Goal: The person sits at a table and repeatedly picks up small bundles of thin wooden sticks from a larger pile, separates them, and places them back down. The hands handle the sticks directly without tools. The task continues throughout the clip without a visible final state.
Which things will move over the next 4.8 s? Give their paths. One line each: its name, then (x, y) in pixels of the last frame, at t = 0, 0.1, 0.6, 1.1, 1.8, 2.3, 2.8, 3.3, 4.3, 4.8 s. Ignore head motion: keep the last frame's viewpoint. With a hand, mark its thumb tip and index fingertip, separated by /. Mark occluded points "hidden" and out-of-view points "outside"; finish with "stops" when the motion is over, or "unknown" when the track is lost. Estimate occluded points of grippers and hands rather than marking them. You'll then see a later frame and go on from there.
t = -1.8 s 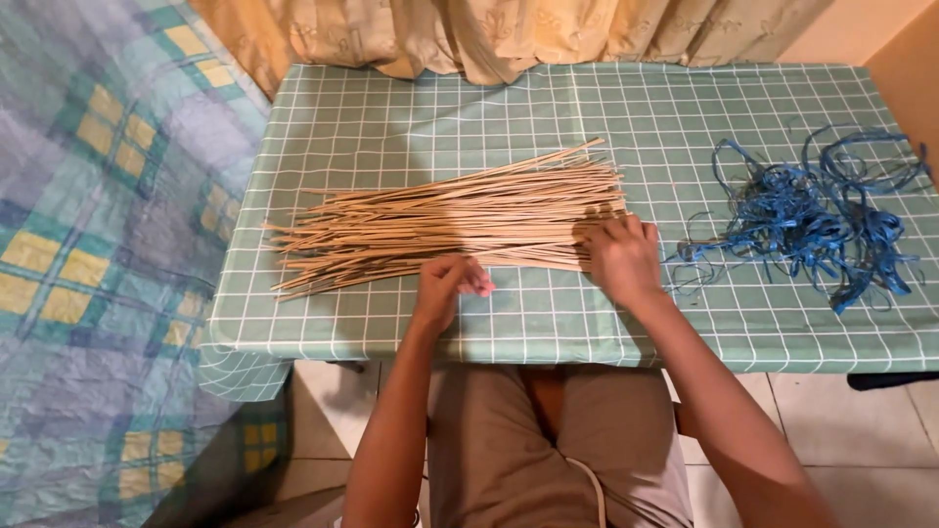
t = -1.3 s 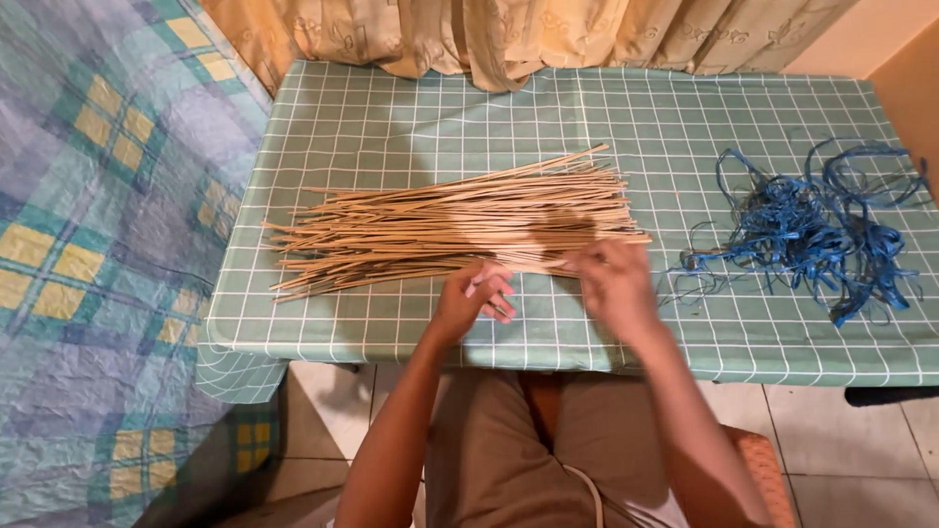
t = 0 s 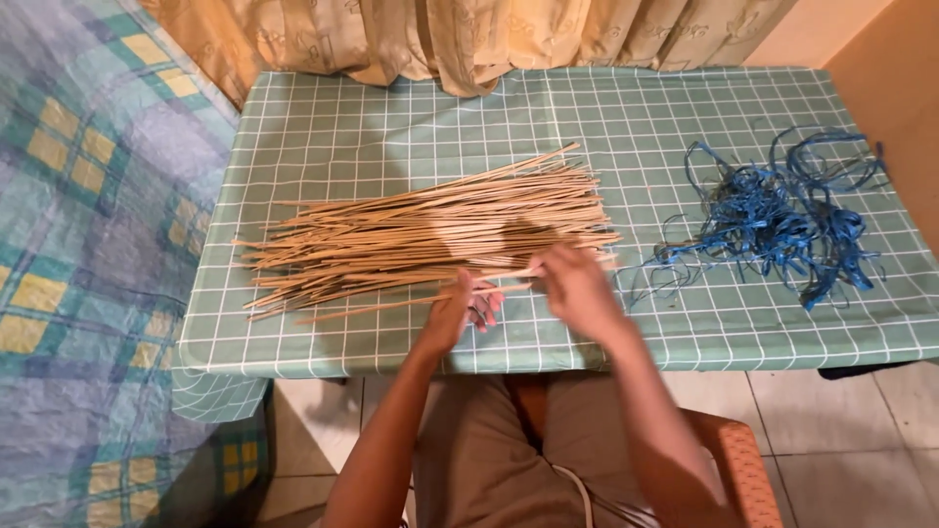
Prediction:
small bundle of thin wooden sticks: (433, 299) (435, 297) (423, 291) (416, 293) (415, 286) (412, 289) (418, 290) (428, 293) (412, 292) (420, 293)
left hand: (465, 268)/(499, 298) (465, 269)/(500, 305) (443, 261)/(461, 297) (448, 266)/(461, 303) (447, 256)/(478, 270) (449, 259)/(476, 263) (447, 264)/(474, 270) (463, 264)/(480, 256) (443, 263)/(459, 282) (456, 267)/(470, 290)
right hand: (547, 275)/(533, 277) (521, 284)/(513, 290) (570, 280)/(577, 252) (553, 286)/(551, 263) (567, 249)/(568, 231) (559, 250)/(562, 247) (605, 255)/(586, 246) (583, 279)/(554, 274) (597, 253)/(588, 242) (560, 288)/(559, 294)

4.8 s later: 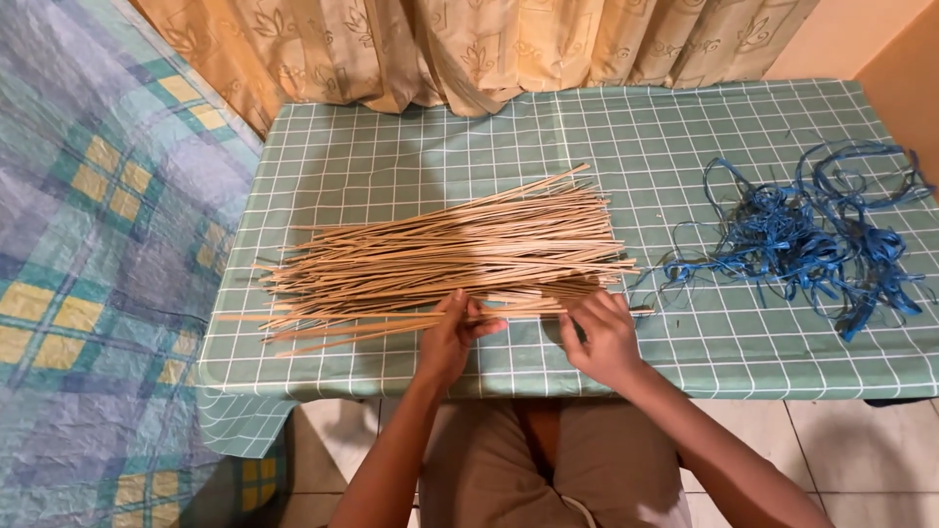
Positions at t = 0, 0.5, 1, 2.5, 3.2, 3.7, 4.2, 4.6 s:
left hand: (458, 292)/(472, 314) (461, 294)/(479, 314) (460, 289)/(472, 269) (456, 292)/(485, 295) (476, 299)/(484, 274) (455, 291)/(462, 299) (458, 292)/(462, 297) (461, 292)/(470, 307)
right hand: (561, 314)/(561, 320) (607, 273)/(606, 271) (614, 275)/(608, 277) (588, 286)/(589, 276) (595, 289)/(586, 296) (597, 277)/(598, 272) (602, 292)/(599, 260) (574, 298)/(573, 284)

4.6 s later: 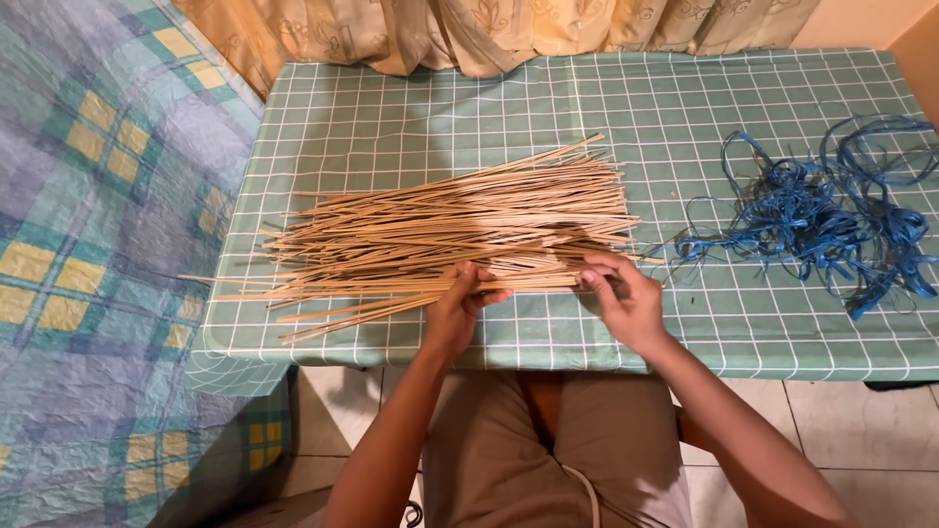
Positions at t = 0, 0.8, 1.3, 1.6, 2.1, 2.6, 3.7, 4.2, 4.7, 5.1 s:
left hand: (470, 265)/(479, 279) (471, 265)/(493, 257) (472, 264)/(496, 259) (469, 263)/(490, 258) (462, 262)/(482, 257) (476, 266)/(471, 237) (451, 258)/(468, 251) (459, 264)/(481, 268) (459, 263)/(480, 266) (469, 265)/(487, 259)
right hand: (586, 273)/(586, 258) (615, 252)/(612, 254) (640, 239)/(639, 243) (631, 239)/(640, 239) (627, 249)/(624, 239) (613, 266)/(595, 255) (626, 263)/(620, 262) (610, 268)/(601, 262) (633, 255)/(632, 250) (665, 232)/(663, 235)

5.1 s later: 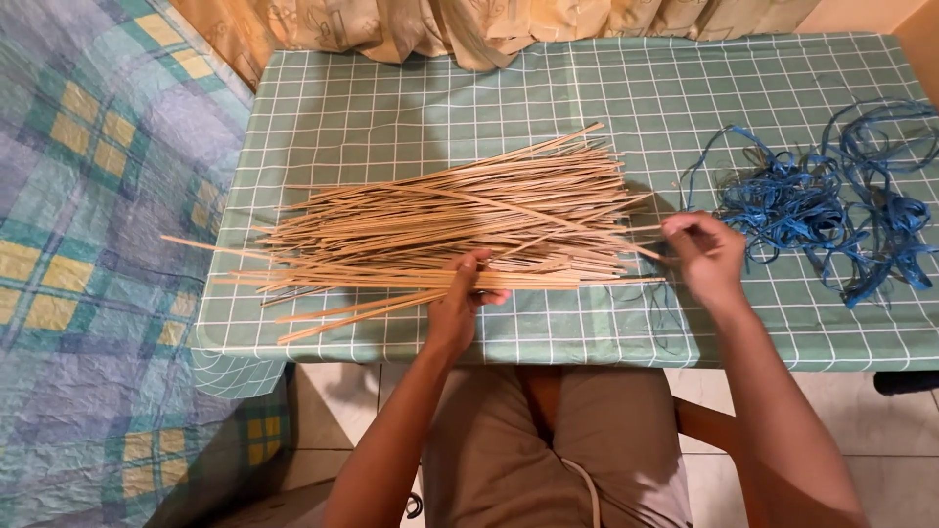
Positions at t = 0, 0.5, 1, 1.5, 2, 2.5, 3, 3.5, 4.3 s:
single thin wooden stick: (536, 242) (571, 233) (593, 231) (588, 227) (602, 225) (631, 218) (662, 209) (490, 261) hidden
right hand: (668, 225)/(666, 228) (741, 203)/(745, 204) (761, 217)/(771, 215) (748, 213)/(754, 215) (763, 218)/(775, 211) (800, 218)/(811, 212) (834, 209)/(847, 203) (665, 229)/(663, 231) (589, 268)/(590, 266)

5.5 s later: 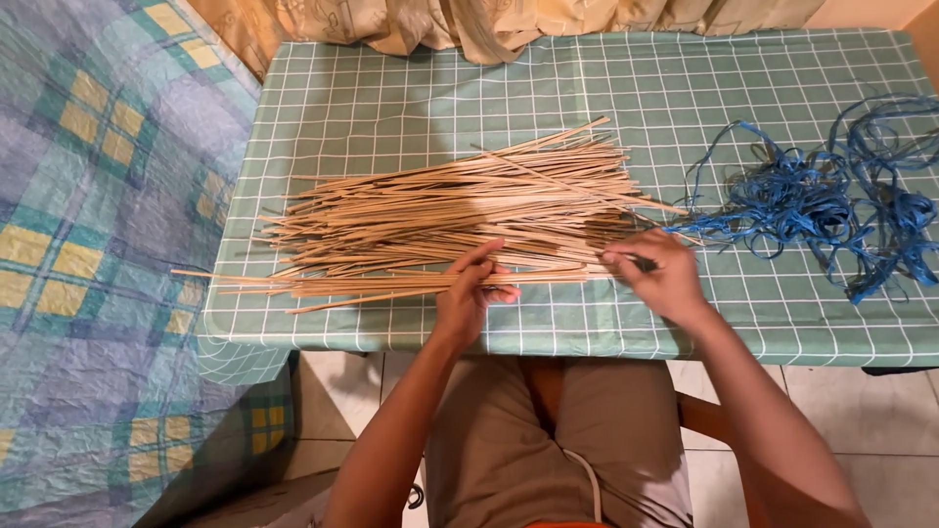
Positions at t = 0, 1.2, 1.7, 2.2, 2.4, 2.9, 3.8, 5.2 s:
small bundle of thin wooden sticks: (431, 282) (438, 283) (434, 281) (431, 276) (432, 276) (427, 274) (434, 282) (387, 274)
tangle of blue plastic string: (819, 199) (819, 199) (819, 199) (819, 199) (819, 199) (819, 199) (819, 199) (837, 205)
left hand: (488, 267)/(499, 241) (482, 252)/(507, 262) (482, 254)/(499, 266) (474, 247)/(492, 260) (476, 247)/(493, 261) (470, 245)/(491, 248) (494, 260)/(509, 262) (435, 241)/(439, 245)
right hand: (610, 258)/(606, 253) (601, 247)/(631, 245) (594, 244)/(589, 253) (652, 215)/(648, 210) (647, 219)/(644, 210) (657, 204)/(642, 195) (599, 285)/(589, 275) (723, 247)/(720, 230)

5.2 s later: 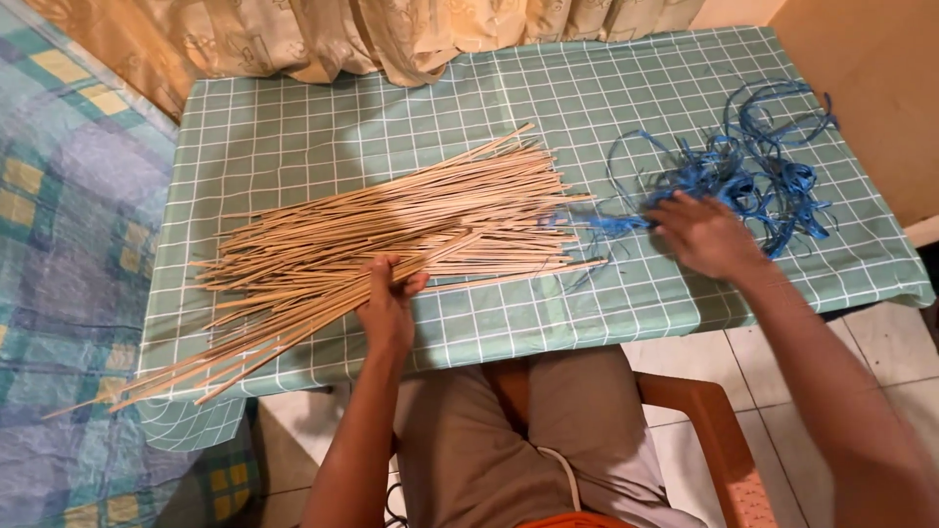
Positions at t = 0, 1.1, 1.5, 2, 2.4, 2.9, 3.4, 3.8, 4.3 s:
small bundle of thin wooden sticks: (337, 302) (361, 297) (348, 298) (349, 300) (356, 299) (377, 295) (384, 297) (388, 299) (385, 304)
tangle of blue plastic string: (734, 179) (725, 178) (724, 175) (727, 177) (706, 176) stops
left hand: (383, 261)/(387, 265) (403, 269)/(406, 272) (385, 266)/(389, 270) (383, 267)/(387, 273) (398, 266)/(401, 270) (430, 266)/(436, 273) (430, 265)/(441, 273) (439, 268)/(451, 275) (441, 268)/(456, 273)
right hand: (651, 230)/(646, 215) (538, 268)/(537, 233) (595, 228)/(585, 229) (667, 216)/(726, 161) (536, 267)/(537, 242) (524, 276)/(515, 244) (537, 276)/(536, 244) (542, 271)/(545, 260) (532, 276)/(543, 246)

